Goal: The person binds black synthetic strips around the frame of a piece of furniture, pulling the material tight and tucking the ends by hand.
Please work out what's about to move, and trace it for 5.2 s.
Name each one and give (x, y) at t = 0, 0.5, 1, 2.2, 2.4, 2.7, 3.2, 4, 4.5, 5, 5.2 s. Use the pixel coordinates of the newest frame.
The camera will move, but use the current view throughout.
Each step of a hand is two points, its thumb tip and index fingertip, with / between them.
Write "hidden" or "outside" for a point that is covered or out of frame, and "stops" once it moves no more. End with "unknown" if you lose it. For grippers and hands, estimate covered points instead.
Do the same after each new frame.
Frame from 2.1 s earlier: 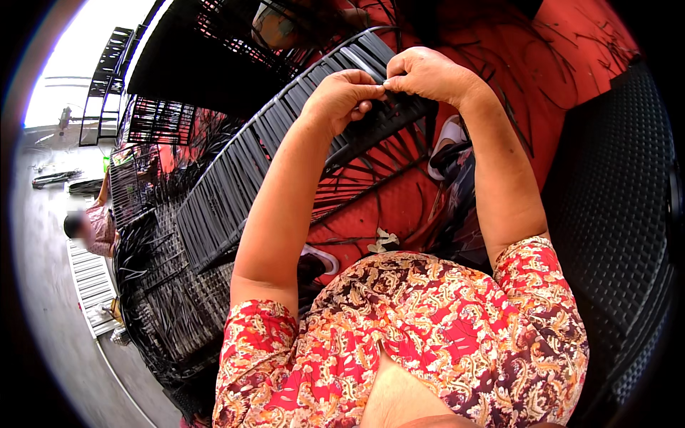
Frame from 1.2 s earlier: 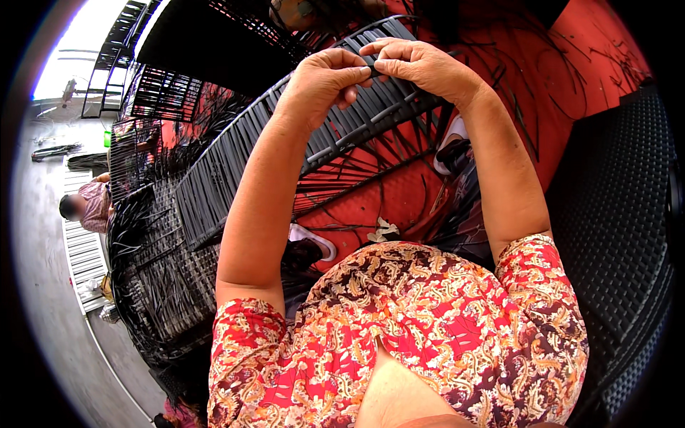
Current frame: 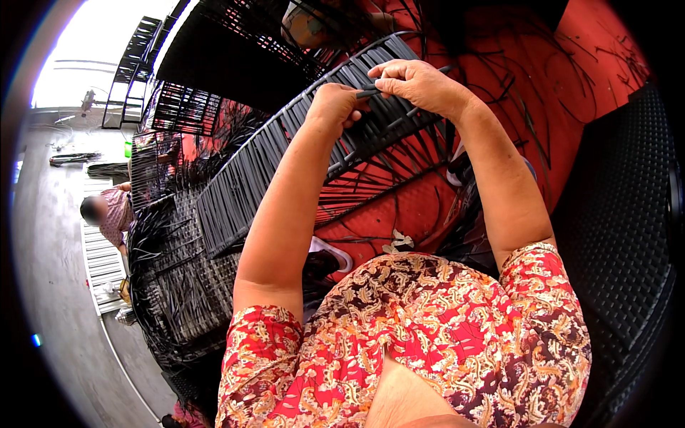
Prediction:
black synthetic weaving strip: (369, 93) (369, 93) (367, 93) (394, 100) (395, 101) (394, 107) (385, 108) (344, 108) stops
left hand: (370, 94)/(367, 102) (373, 103)/(370, 109) (368, 104)/(366, 102) (373, 116)/(373, 102) (377, 114)/(378, 101) (383, 112)/(384, 102) (384, 113)/(387, 112) (334, 117)/(334, 117) (348, 119)/(339, 130) stops
right hand: (379, 83)/(372, 78) (379, 86)/(376, 86) (379, 85)/(378, 88) (401, 94)/(406, 96) (401, 99)/(407, 99) (397, 101)/(403, 102) (389, 100)/(394, 99) (356, 100)/(370, 110) stops

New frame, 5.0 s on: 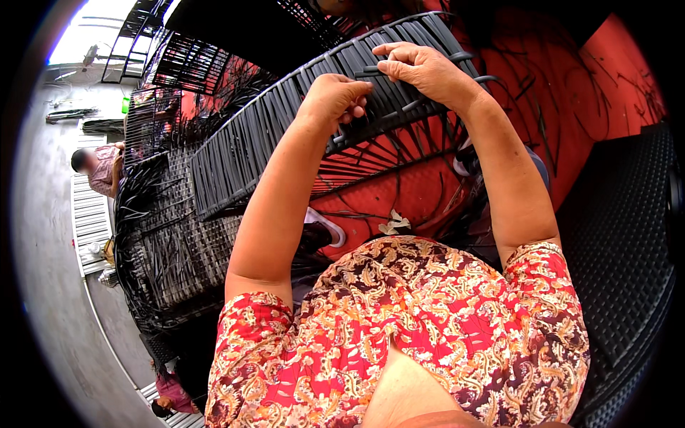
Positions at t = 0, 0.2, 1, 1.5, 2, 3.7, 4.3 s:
black synthetic weaving strip: (370, 72) (369, 72) (372, 80) (374, 88) (369, 93) (336, 92) (348, 103)
left hand: (370, 86)/(364, 96) (366, 83)/(361, 92) (351, 81)/(364, 79) (360, 88)/(369, 80) (366, 97)/(364, 99) (332, 98)/(329, 102) (329, 99)/(331, 98)
right hand: (382, 65)/(390, 77) (381, 65)/(391, 78) (383, 72)/(395, 77) (382, 80)/(389, 81) (377, 87)/(384, 84) (348, 86)/(358, 94) (354, 97)/(357, 93)

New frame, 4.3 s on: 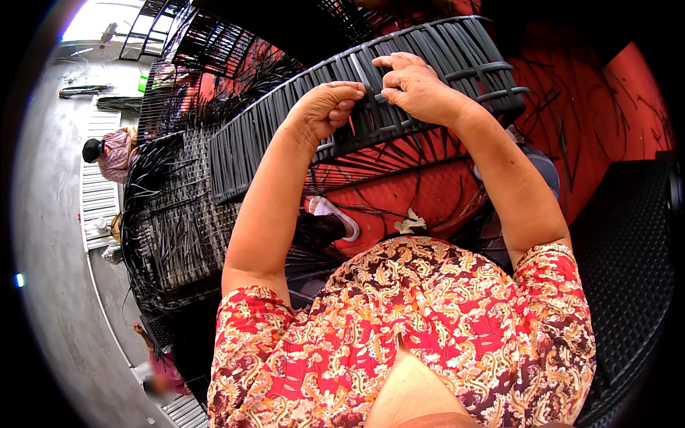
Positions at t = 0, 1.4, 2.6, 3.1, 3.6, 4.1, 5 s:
black synthetic weaving strip: (379, 97) (358, 104) (352, 102) (346, 105) (346, 105) (352, 100) (352, 106)
left hand: (360, 91)/(362, 91) (349, 107)/(348, 102) (345, 98)/(327, 108) (341, 94)/(331, 102) (335, 96)/(331, 101) (335, 95)/(329, 98) (338, 108)/(338, 107)
right hand: (385, 92)/(388, 88) (366, 99)/(367, 94) (357, 96)/(363, 99) (355, 100)/(359, 99) (356, 102)/(360, 101) (358, 92)/(370, 92) (359, 90)/(359, 87)

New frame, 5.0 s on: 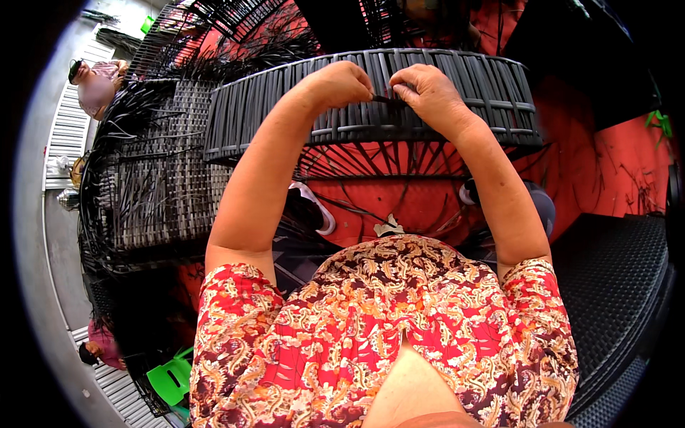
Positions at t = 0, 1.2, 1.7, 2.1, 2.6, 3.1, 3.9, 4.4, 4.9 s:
black synthetic weaving strip: (385, 100) (399, 82) (397, 85) (397, 85) (403, 99) (394, 107) (385, 99) (365, 86) (367, 84)
left hand: (371, 98)/(370, 97) (389, 101)/(372, 105) (393, 100)/(381, 101) (382, 87)/(390, 96) (375, 92)/(385, 99) (388, 107)/(392, 104) (380, 101)/(380, 105) (340, 84)/(343, 82) (367, 90)/(354, 97)
right hand: (399, 87)/(398, 84) (411, 88)/(411, 100) (409, 90)/(409, 98) (410, 91)/(410, 100) (413, 97)/(419, 109) (399, 111)/(401, 110) (396, 103)/(393, 95) (380, 90)/(384, 100) (382, 89)/(385, 100)

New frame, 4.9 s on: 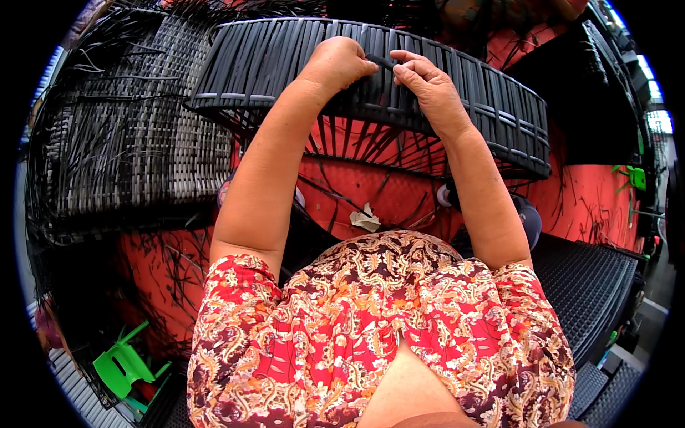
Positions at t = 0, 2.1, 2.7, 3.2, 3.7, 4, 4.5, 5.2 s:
black synthetic weaving strip: (383, 62) (384, 74) (377, 74) (350, 56) (363, 41) (361, 41) (356, 44) (360, 62)
left hand: (375, 69)/(358, 72) (369, 64)/(376, 61) (371, 72)/(374, 74) (343, 54)/(345, 50) (348, 66)/(342, 59) (353, 67)/(342, 59) (354, 66)/(342, 63) (351, 69)/(347, 68)
right hand: (399, 71)/(397, 83) (393, 80)/(395, 88) (386, 73)/(388, 72) (359, 59)/(357, 67) (380, 49)/(376, 56) (378, 49)/(374, 58) (374, 51)/(369, 59) (369, 61)/(370, 70)

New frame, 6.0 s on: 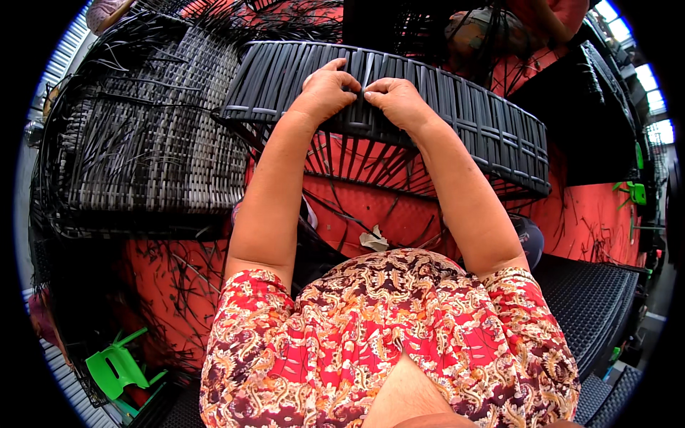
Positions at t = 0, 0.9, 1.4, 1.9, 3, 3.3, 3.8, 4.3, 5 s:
black synthetic weaving strip: (361, 93) (370, 96) (342, 89) (347, 72) (356, 80) (350, 85) (343, 86) (336, 83) (339, 92)
left hand: (352, 98)/(357, 87) (349, 88)/(351, 87) (335, 89)/(334, 86) (343, 91)/(331, 88) (339, 88)/(338, 90) (339, 89)/(339, 90) (332, 95)/(339, 88) (336, 91)/(337, 77) (310, 82)/(311, 80)
right hand: (365, 95)/(364, 94) (384, 93)/(382, 85) (346, 91)/(351, 94) (363, 77)/(362, 90) (369, 82)/(371, 95) (360, 88)/(360, 96) (345, 89)/(344, 85) (345, 89)/(343, 83) (368, 83)/(360, 80)

